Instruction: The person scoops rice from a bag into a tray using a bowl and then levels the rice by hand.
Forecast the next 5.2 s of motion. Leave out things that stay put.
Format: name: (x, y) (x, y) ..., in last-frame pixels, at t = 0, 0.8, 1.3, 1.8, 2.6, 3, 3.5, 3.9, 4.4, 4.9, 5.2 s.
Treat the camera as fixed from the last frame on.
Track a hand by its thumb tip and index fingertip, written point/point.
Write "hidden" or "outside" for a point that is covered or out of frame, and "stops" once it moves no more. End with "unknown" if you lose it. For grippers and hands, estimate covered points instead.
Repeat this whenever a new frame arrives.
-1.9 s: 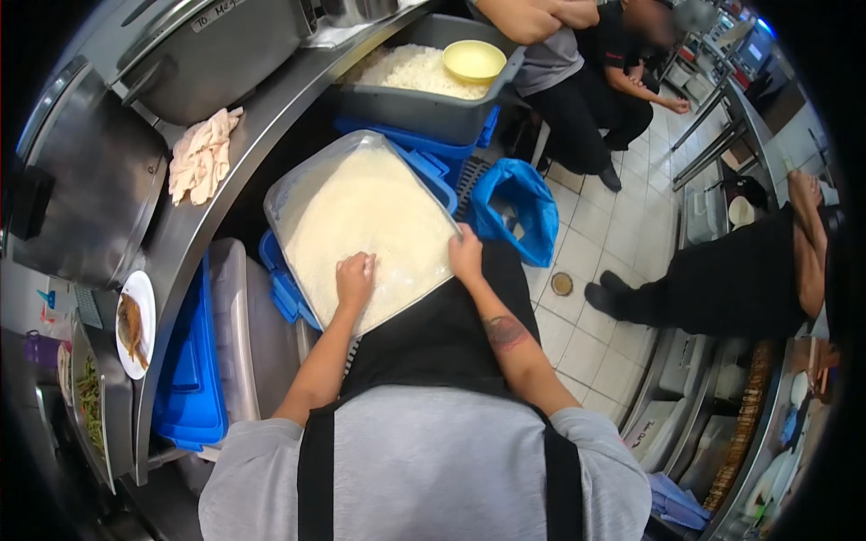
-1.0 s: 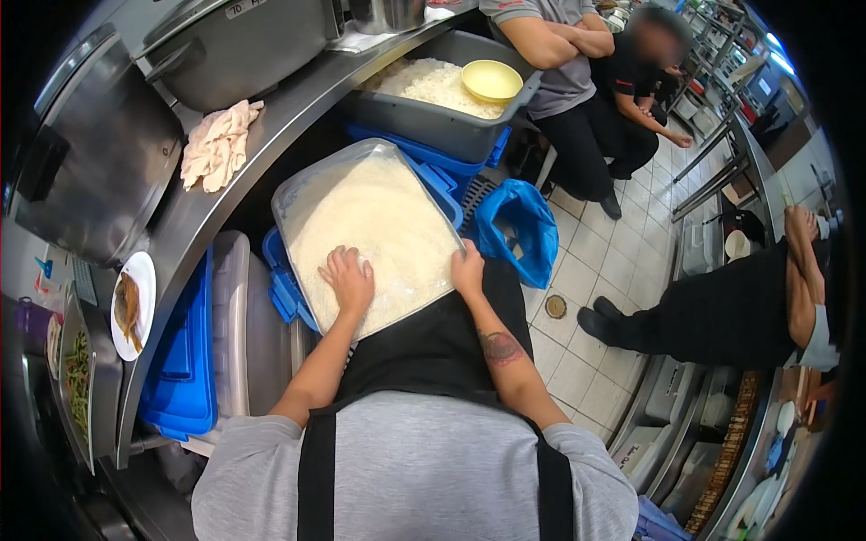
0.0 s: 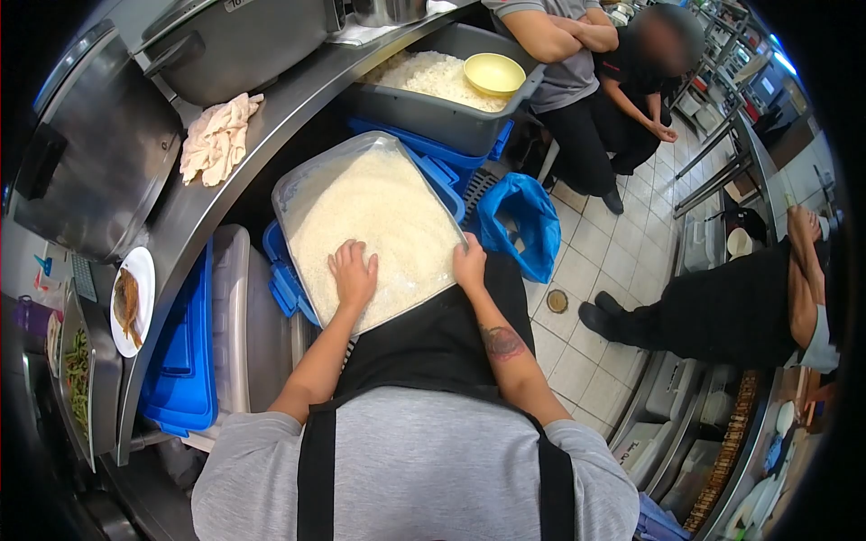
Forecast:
left hand: (374, 258)/(363, 246) (355, 221)/(336, 200) (364, 217)/(352, 201) (390, 219)/(382, 208) (371, 227)/(360, 206) (366, 250)/(362, 239) (387, 252)/(384, 240) (379, 260)/(369, 241) (385, 266)/(372, 244) (393, 276)/(386, 257) (392, 276)/(386, 260)

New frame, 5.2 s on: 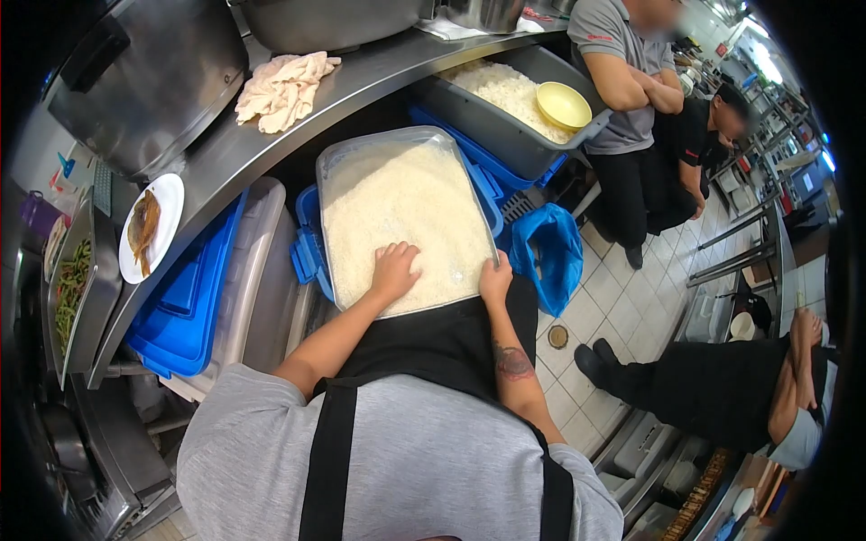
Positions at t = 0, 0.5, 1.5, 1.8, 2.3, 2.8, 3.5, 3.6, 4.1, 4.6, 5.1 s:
left hand: (419, 272)/(417, 255) (419, 269)/(417, 253) (390, 234)/(380, 208) (391, 240)/(383, 219) (398, 246)/(393, 244) (393, 215)/(382, 189) (400, 252)/(398, 229) (399, 252)/(399, 232) (398, 200)/(383, 173) (429, 224)/(424, 199) (425, 225)/(424, 214)

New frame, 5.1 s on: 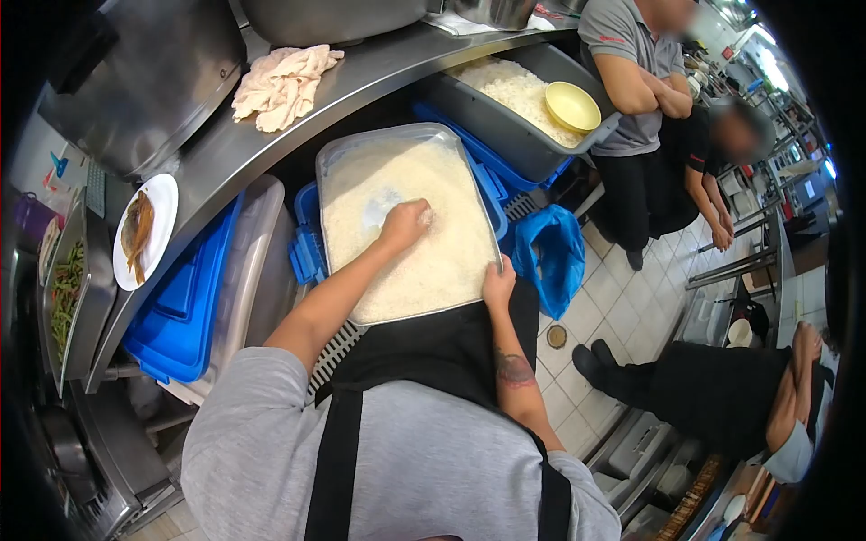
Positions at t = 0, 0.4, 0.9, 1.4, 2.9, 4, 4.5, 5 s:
left hand: (428, 227)/(427, 215) (460, 271)/(468, 241) (433, 232)/(434, 212) (422, 250)/(417, 244) (430, 272)/(427, 244) (437, 277)/(435, 249) stops

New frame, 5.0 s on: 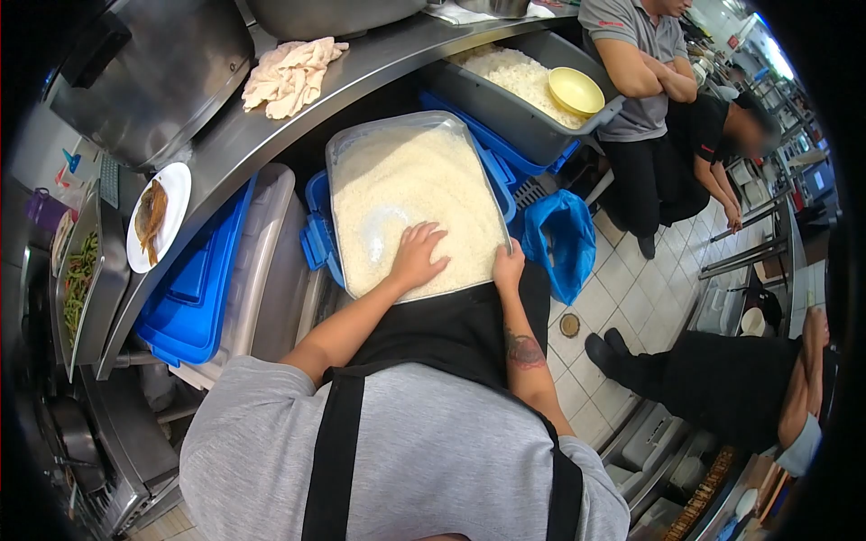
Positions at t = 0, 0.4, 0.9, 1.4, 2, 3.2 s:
left hand: (445, 259)/(444, 233) (446, 260)/(444, 232) (446, 260)/(443, 233) (446, 255)/(444, 231) (432, 215)/(426, 211) (440, 244)/(428, 211)

